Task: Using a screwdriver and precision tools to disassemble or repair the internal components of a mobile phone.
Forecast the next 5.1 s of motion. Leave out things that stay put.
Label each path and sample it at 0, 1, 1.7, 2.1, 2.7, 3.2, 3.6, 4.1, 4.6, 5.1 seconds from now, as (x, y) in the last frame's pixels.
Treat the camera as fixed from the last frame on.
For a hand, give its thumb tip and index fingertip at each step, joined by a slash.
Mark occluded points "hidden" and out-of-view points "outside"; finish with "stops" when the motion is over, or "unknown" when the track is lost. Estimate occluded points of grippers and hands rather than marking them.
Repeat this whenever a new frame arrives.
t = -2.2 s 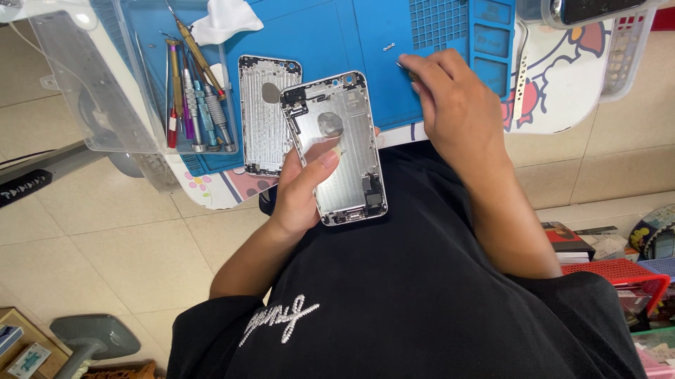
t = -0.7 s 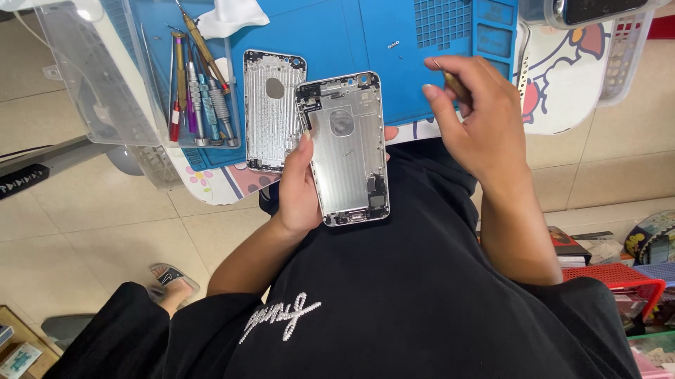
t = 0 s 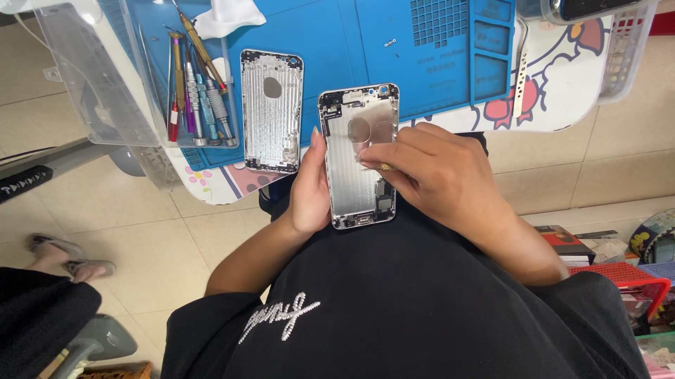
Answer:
silver phone back housing with black components: (359, 156) (358, 154) (357, 153) (356, 152) (319, 138) (322, 147) (325, 147) (327, 147) (332, 146) (323, 138)
gold precision screwdriver: (399, 171) (459, 76) (425, 50) (443, 55) (353, 197) (343, 204) (343, 204) (346, 204) (346, 203) (339, 199)
small dark metal bracket: hidden (417, 78) (400, 54) (393, 56) stops
left hand: (314, 135)/(362, 130) (314, 124)/(380, 115) (312, 123)/(378, 114) (310, 123)/(375, 112) (257, 136)/(342, 107) (260, 141)/(344, 115) (265, 140)/(349, 112) (267, 140)/(350, 117) (269, 136)/(355, 112) (259, 130)/(352, 115)
right hand: (377, 168)/(368, 151) (424, 76)/(434, 72) (409, 54)/(415, 44) (425, 54)/(421, 34) (359, 206)/(354, 189) (355, 213)/(340, 196) (354, 211)/(341, 195) (359, 208)/(343, 189) (354, 215)/(341, 192) (365, 208)/(340, 194)

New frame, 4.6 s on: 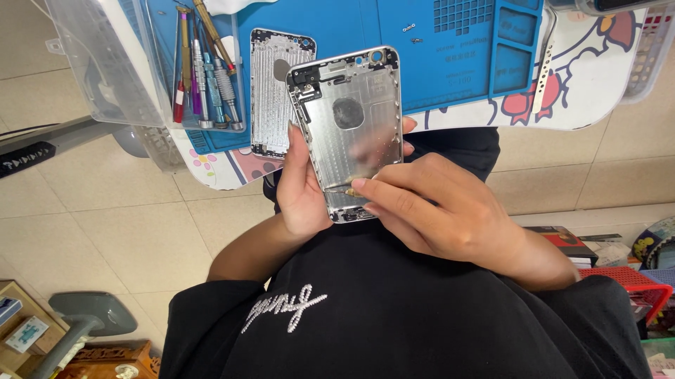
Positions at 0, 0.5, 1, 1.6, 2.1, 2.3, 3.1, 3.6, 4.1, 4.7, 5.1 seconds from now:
silver phone back housing with black components: (349, 134) (341, 125) (340, 128) (335, 127) (333, 126) (333, 126) (333, 124) (329, 118) stops
gold precision screwdriver: (363, 194) (354, 189) (356, 191) (354, 188) (349, 187) (351, 188) (356, 184) (407, 162) (453, 81) hidden hidden
left hand: (285, 120)/(375, 99) (275, 113)/(372, 102) (276, 115)/(375, 106) (269, 117)/(369, 102) (267, 113)/(365, 105) (269, 117)/(368, 105) (271, 115)/(363, 94) (265, 113)/(353, 91) (262, 111)/(342, 84) (268, 110)/(351, 87) (269, 111)/(351, 88)
right hand: (370, 206)/(359, 181) (380, 199)/(356, 184) (359, 201)/(350, 178) (367, 190)/(342, 176) (368, 195)/(343, 179) (364, 195)/(344, 185) (378, 195)/(355, 180) (414, 169)/(421, 151) (451, 82)/(448, 65) (451, 92)/(432, 65) (449, 92)/(432, 54)

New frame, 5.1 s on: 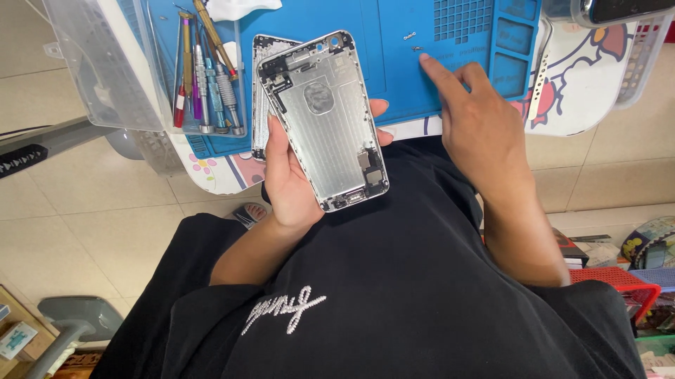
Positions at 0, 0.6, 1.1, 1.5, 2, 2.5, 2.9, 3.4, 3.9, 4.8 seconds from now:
gold precision screwdriver: hidden (450, 111) (361, 193) (357, 196) (358, 197) (359, 198) (355, 199) (354, 203) (357, 200) (359, 199)
left hand: (266, 114)/(347, 92) (269, 110)/(356, 90) (273, 113)/(362, 95) (274, 114)/(363, 94) (278, 114)/(364, 95) (275, 113)/(366, 96) (270, 113)/(366, 98) (261, 115)/(358, 100) stops
right hand: (444, 96)/(427, 59) (457, 112)/(460, 107) (369, 205)/(359, 188) (363, 209)/(352, 192) (363, 208)/(355, 192) (359, 214)/(352, 189) (370, 211)/(350, 196) (350, 220)/(344, 187) (362, 212)/(346, 203) (370, 212)/(346, 199)

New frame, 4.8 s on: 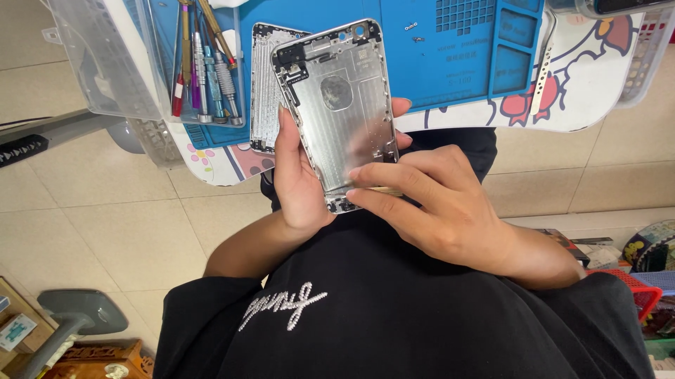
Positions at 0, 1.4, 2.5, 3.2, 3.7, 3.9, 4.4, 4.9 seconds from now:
gold precision screwdriver: (369, 191) (393, 171) (463, 85) (457, 75) (452, 73) (451, 71) (446, 69) (454, 73)
left hand: (273, 106)/(372, 92) (313, 123)/(386, 96) (329, 128)/(378, 90) (332, 128)/(379, 90) (334, 128)/(379, 89) (334, 128)/(381, 90) (333, 129)/(378, 92) (309, 117)/(374, 87)
right hand: (380, 204)/(357, 190) (405, 190)/(382, 175) (455, 79)/(455, 60) (449, 71)/(445, 54) (450, 79)/(435, 53) (453, 87)/(431, 50) (449, 75)/(435, 43) (449, 77)/(448, 51)

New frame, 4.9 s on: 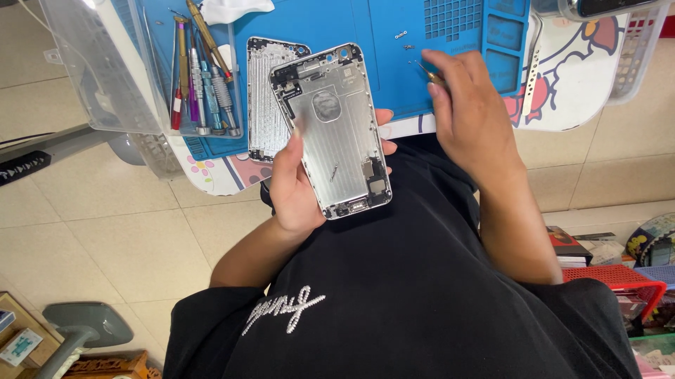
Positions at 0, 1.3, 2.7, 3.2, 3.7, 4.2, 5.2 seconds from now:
silver phone back housing with black components: (332, 132) (340, 157) (207, 97) (197, 94) stops
gold precision screwdriver: (439, 82) (448, 181) (394, 165) (394, 158) (407, 156) (419, 137) (462, 75)
thin silver metal bracket: (333, 173) (404, 201) (367, 183) (367, 178) (385, 178) (386, 152) (421, 73)
left hand: (298, 132)/(360, 99) (303, 115)/(364, 111) (220, 110)/(169, 84) (352, 183)/(345, 150) (387, 188)/(380, 177) (382, 161)/(373, 152) (332, 146)/(331, 133)
right hand: (434, 86)/(431, 61) (418, 190)/(424, 184) (375, 182)/(376, 174) (376, 177)/(379, 175) (388, 174)/(385, 175) (395, 147)/(398, 145) (433, 76)/(440, 73)

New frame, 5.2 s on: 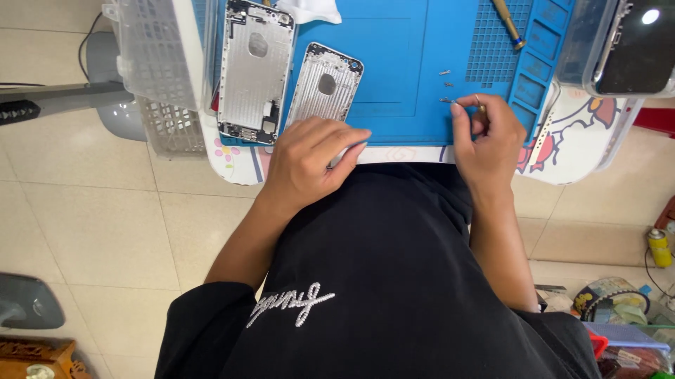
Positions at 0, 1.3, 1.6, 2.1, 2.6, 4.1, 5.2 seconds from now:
silver ribbed phone back housing: (322, 102) (322, 102) (322, 102) (322, 102) (322, 102) (422, 196) (407, 169)
gold precision screwdriver: (482, 111) (405, 134) (419, 132) (420, 139) (421, 134) (513, 124) (434, 183)
left hand: (363, 147)/(367, 134) (345, 149)/(333, 153) (376, 124)/(355, 57) (366, 114)/(361, 62) (361, 105)/(357, 46) (390, 102)/(433, 122) (346, 87)/(446, 87)
right hand: (457, 106)/(463, 105) (400, 140)/(392, 120) (415, 136)/(408, 115) (413, 141)/(408, 121) (414, 138)/(407, 120) (485, 126)/(498, 138) (438, 184)/(439, 165)

